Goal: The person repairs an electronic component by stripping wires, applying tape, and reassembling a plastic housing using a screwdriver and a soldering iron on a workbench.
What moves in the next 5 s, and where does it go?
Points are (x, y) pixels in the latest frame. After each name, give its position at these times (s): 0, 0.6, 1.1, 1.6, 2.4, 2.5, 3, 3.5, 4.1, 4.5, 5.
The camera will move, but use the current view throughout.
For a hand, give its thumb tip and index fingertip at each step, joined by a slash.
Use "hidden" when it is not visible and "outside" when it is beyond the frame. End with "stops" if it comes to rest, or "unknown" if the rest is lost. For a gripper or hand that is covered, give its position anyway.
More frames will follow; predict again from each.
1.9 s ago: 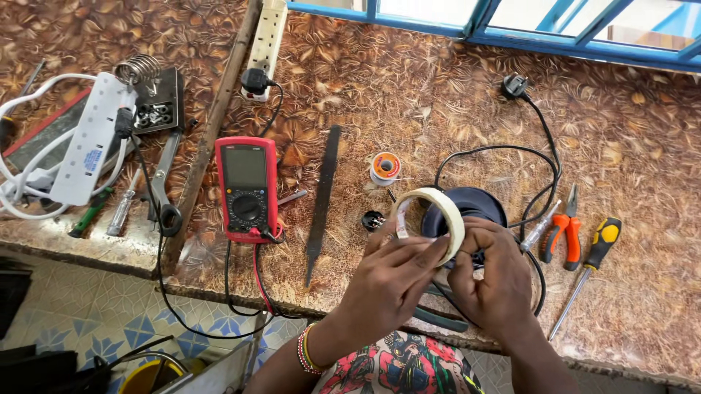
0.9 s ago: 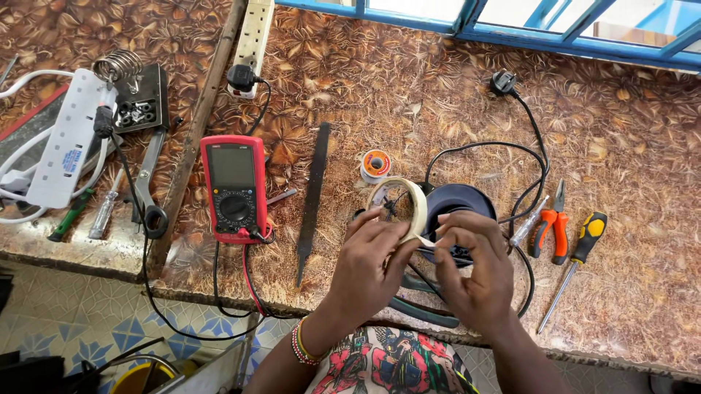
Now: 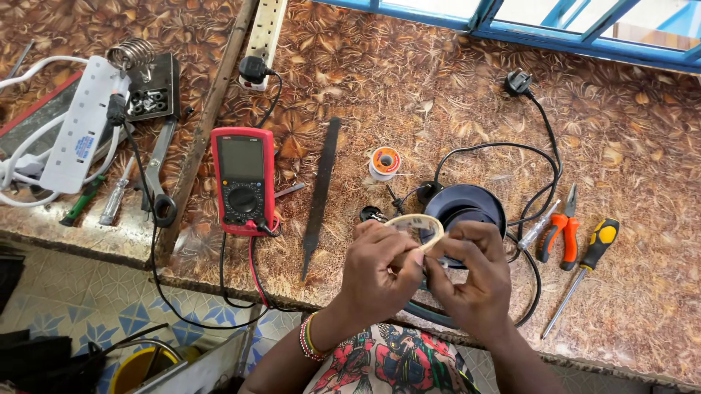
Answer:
roll of masking tape: (414, 233) (342, 178) stops
small strip of masking tape: (425, 250) (460, 236) (422, 237) (480, 234) (503, 230) (490, 238) (485, 231) (479, 233) (441, 248) (444, 246) (432, 239)
round black kettle connector with power cord: (370, 216) (370, 216) (387, 202) (428, 206) (454, 190) (436, 197) (429, 201) (422, 203) (397, 194) stops
left hand: (416, 253)/(414, 261) (353, 201)/(349, 181) (396, 224)/(392, 225) (428, 233)/(439, 224) (426, 239)/(421, 238) (431, 243)/(426, 224) (434, 240)/(435, 241) (434, 246)/(427, 244) (423, 238)/(421, 227) (433, 246)/(420, 228) (427, 244)/(420, 227)
right hand: (430, 256)/(435, 245) (450, 242)/(451, 231) (399, 249)/(421, 231) (433, 241)/(478, 223) (457, 233)/(505, 218) (447, 235)/(491, 221) (442, 239)/(483, 221) (442, 245)/(482, 225) (443, 253)/(439, 245) (441, 248)/(439, 239) (444, 253)/(435, 238)

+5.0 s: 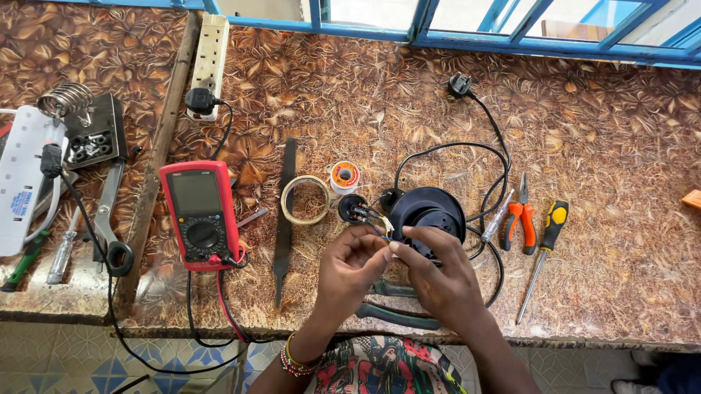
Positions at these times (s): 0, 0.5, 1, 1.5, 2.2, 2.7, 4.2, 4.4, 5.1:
small strip of masking tape: (394, 247) (405, 251) (387, 235) (384, 236) (389, 237) (377, 231) (385, 241) (386, 242) (372, 241)
round black kettle connector with power cord: (353, 208) (350, 213) (355, 225) (353, 223) (376, 210) (353, 204) (372, 209) (367, 209) (356, 208)
left hand: (391, 252)/(383, 237) (379, 238)/(385, 235) (378, 238)/(388, 230) (382, 240)/(385, 230) (379, 245)/(375, 238) (378, 240)/(379, 232) (380, 246)/(386, 237) (383, 245)/(386, 233) (371, 249)/(380, 245)
right hand: (408, 259)/(397, 246) (412, 258)/(415, 254) (397, 239)/(387, 230) (397, 239)/(392, 228) (398, 231)/(399, 230) (381, 239)/(379, 238) (403, 233)/(394, 232) (397, 235)/(388, 237) (382, 242)/(377, 238)

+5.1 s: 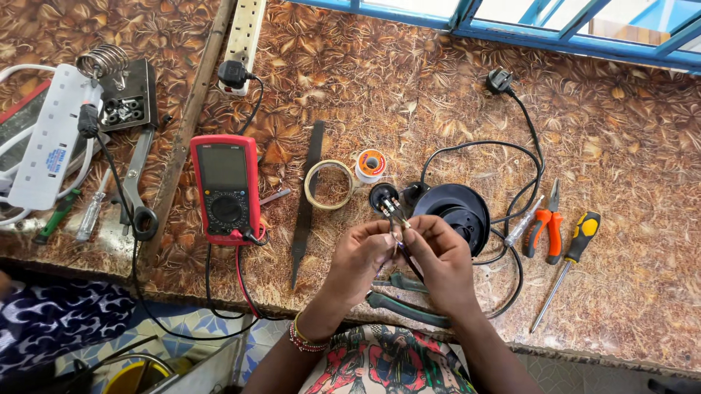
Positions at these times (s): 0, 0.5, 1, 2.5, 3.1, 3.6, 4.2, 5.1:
small strip of masking tape: (396, 233) (405, 233) (400, 231) (503, 243) (494, 245) (463, 242) (494, 237) hidden
round black kettle connector with power cord: (383, 198) (394, 199) (397, 197) (508, 211) (494, 213) (444, 214) (478, 207) (493, 218)
small black plastic disc cover: (460, 227) (460, 227) (460, 227) (457, 237) (369, 213) (343, 221) stops
large dark blue round kettle base: (451, 222) (451, 222) (451, 222) (451, 222) (451, 222) (451, 222) (451, 222) (447, 205)
left hand: (395, 240)/(404, 238) (400, 243)/(406, 235) (401, 238)/(398, 232) (454, 237)/(442, 209) (368, 215)/(355, 211) (395, 238)/(384, 215) (416, 286)/(411, 274) (420, 209)/(416, 181)
right hand: (407, 235)/(402, 230) (415, 235)/(413, 227) (411, 240)/(414, 230) (514, 248)/(509, 245) (505, 249)/(504, 247) (475, 235)/(471, 233) (508, 234)/(503, 233) (508, 247)/(499, 251)

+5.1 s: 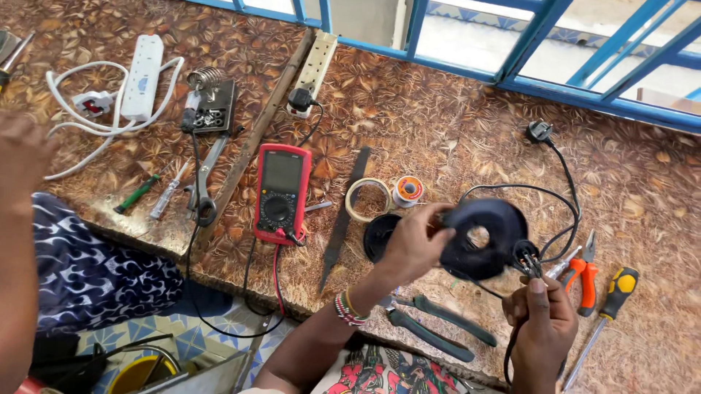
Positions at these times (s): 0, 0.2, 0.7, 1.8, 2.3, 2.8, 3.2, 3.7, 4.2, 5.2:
round black kettle connector with power cord: (525, 253) (526, 253) (500, 246) (443, 250) (445, 240) (438, 236) (437, 235) (443, 242) stops
small black plastic disc cover: (384, 238) (384, 238) (384, 238) (389, 237) (414, 227) (427, 227) (425, 225) (433, 230) stops
large dark blue round kettle base: (480, 238) (459, 219) (440, 221) (471, 258) stops
left hand: (454, 233)/(453, 208) (426, 219)/(432, 208) (420, 221)/(423, 208) (394, 236)/(380, 203) (413, 225)/(410, 207) (430, 246)/(428, 219) (429, 241)/(425, 221) (437, 249)/(434, 220) (425, 241)/(427, 215) (430, 239)/(436, 214)
right hand: (538, 283)/(528, 286) (539, 285)/(530, 288) (513, 278)/(505, 274) (463, 276)/(448, 274) (444, 277)/(458, 258) (439, 273)/(436, 253) (435, 271)/(432, 252) (446, 260)/(453, 235) (445, 258)/(454, 237) (450, 256)/(458, 233)

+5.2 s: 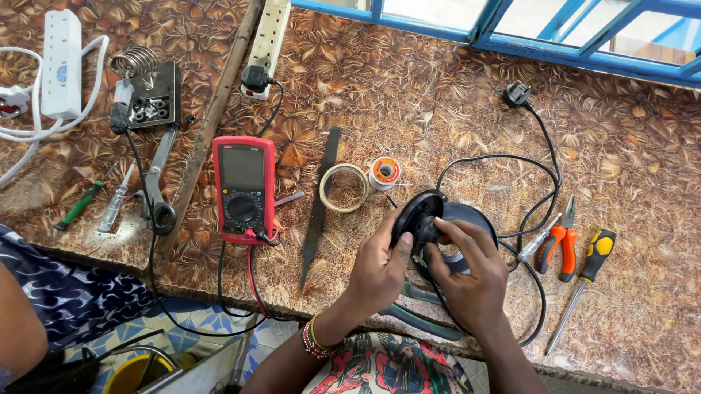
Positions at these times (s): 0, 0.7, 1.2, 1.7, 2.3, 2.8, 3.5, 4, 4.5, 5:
small strip of masking tape: hidden hidden hidden hidden (407, 269) (403, 280) (394, 264) hidden hidden hidden
round black kettle connector with power cord: (428, 230) (429, 228) (425, 230) (411, 232) (399, 235) (397, 245) (396, 230) (405, 229) stops
small black plastic disc cover: (417, 221) (416, 220) (414, 222) (408, 226) (405, 228) (408, 235) (393, 223) (404, 221) stops
left hand: (411, 232)/(415, 202) (413, 241)/(415, 204) (411, 243)/(413, 205) (415, 237)/(402, 209) (394, 236)/(396, 202) (391, 248)/(393, 206) (405, 238)/(395, 198) (409, 231)/(403, 197) (417, 227)/(409, 200) (417, 217)/(396, 210)
right hand: (433, 244)/(440, 220) (434, 240)/(434, 213) (426, 243)/(434, 218) (405, 262)/(435, 218) (415, 284)/(428, 275) (410, 300)/(424, 296) (422, 278)/(423, 255) (425, 264)/(414, 258) (413, 264)/(412, 256) (410, 258)/(409, 248)

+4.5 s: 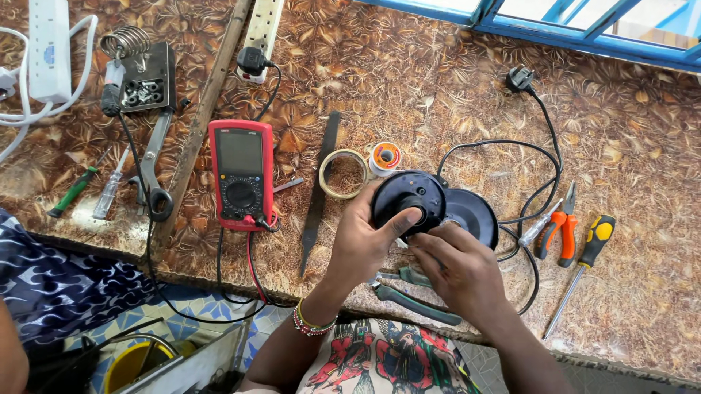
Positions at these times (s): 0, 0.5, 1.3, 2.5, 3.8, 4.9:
round black kettle connector with power cord: (411, 211) (407, 209) (412, 212) (414, 215) (415, 209) (391, 199)
small black plastic disc cover: (409, 204) (404, 203) (409, 206) (408, 206) (409, 205) (394, 192)
left hand: (418, 211)/(408, 184) (417, 201)/(396, 195) (418, 207)/(399, 204) (424, 215)/(410, 185) (412, 230)/(406, 192) (410, 212)/(393, 192)
right hand: (413, 249)/(412, 241) (409, 243)/(409, 233) (413, 247)/(424, 239) (431, 246)/(430, 237) (430, 221)/(432, 212) (431, 234)/(421, 216)

